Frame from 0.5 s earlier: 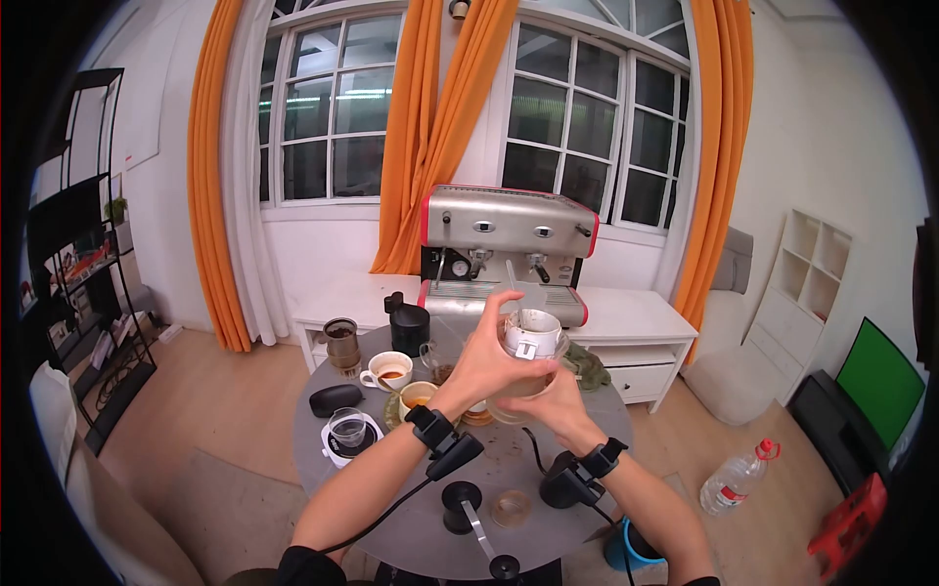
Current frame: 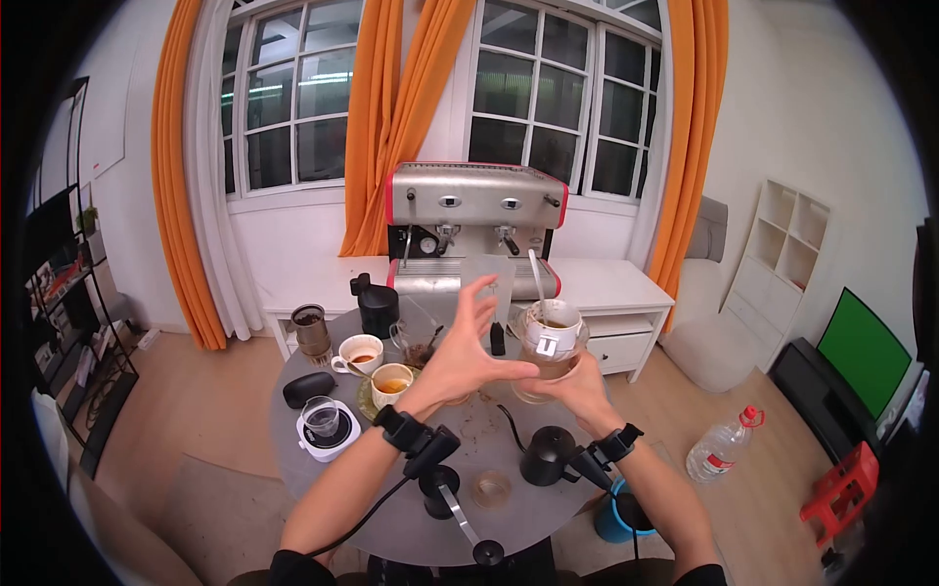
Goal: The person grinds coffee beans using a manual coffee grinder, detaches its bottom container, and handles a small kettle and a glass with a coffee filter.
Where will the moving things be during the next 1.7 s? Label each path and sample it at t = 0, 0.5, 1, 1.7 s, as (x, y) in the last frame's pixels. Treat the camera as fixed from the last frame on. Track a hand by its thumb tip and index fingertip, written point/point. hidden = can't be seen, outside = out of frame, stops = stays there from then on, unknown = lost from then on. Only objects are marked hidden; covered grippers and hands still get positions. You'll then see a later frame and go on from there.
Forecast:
glass with drip coffee filter and spoon: (547, 350) (591, 402) (585, 406) (584, 411)
left hand: (535, 372)/(491, 277) (384, 389)/(384, 396) (401, 402)/(401, 409) (421, 407)/(410, 421)
right hand: (524, 385)/(543, 346) (571, 425)/(586, 399) (564, 431)/(578, 410) (585, 450)/(606, 411)

